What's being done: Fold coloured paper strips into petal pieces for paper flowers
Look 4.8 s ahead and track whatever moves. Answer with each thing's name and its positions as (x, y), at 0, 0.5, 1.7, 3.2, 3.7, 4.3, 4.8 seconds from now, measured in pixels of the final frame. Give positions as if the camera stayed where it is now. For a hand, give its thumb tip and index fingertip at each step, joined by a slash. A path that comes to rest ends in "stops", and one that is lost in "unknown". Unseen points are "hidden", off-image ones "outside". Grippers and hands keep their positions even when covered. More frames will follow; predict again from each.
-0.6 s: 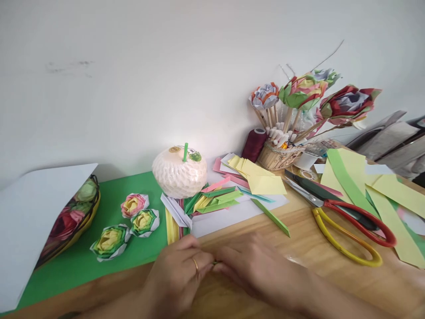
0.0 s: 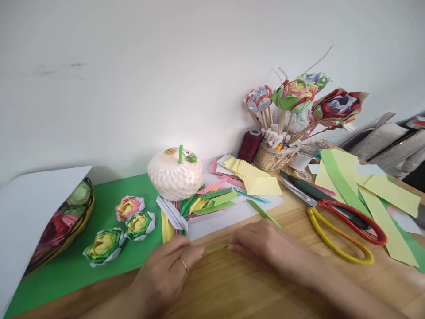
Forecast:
narrow green folded paper strip: (216, 248) (218, 237) (226, 223) (233, 199) stops
green folded paper strip: (264, 214) (264, 214) (233, 229) (209, 216) stops
yellow paper rectangle: (262, 185) (262, 185) (262, 185) (273, 187) (274, 171) (259, 184) (259, 184)
light blue paper strip: (252, 196) (252, 196) (252, 196) (252, 184) (256, 186) (255, 185) (214, 225)
left hand: (193, 256)/(204, 251) (192, 244)/(195, 248) (198, 259)/(207, 265) (199, 263)/(206, 271) (199, 266)/(208, 272) (192, 263)/(200, 266) (169, 227)/(180, 224)
right hand: (231, 245)/(239, 255) (244, 223)/(244, 235) (251, 227)/(243, 229) (269, 190)/(267, 194) (281, 177)/(281, 177) (261, 187)/(260, 188) (217, 227)/(207, 182)

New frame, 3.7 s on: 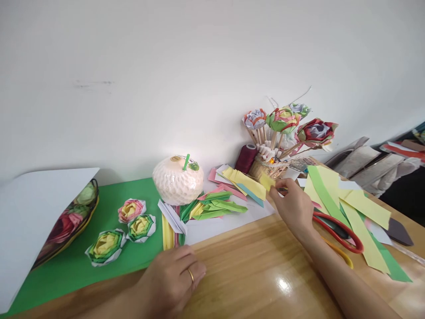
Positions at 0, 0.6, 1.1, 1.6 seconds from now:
yellow paper rectangle: (267, 182) (255, 191) stops
light blue paper strip: (250, 195) (250, 194) (211, 231) hidden
bunch of white folded paper petals: (172, 217) (172, 217) (173, 217) (162, 202)
left hand: (198, 266)/(206, 274) (192, 263)/(199, 267) (169, 230)/(180, 228) (159, 199)/(163, 205)
right hand: (273, 188)/(273, 188) (255, 196)/(254, 197) (214, 233)/(206, 189) (216, 232)/(202, 210)

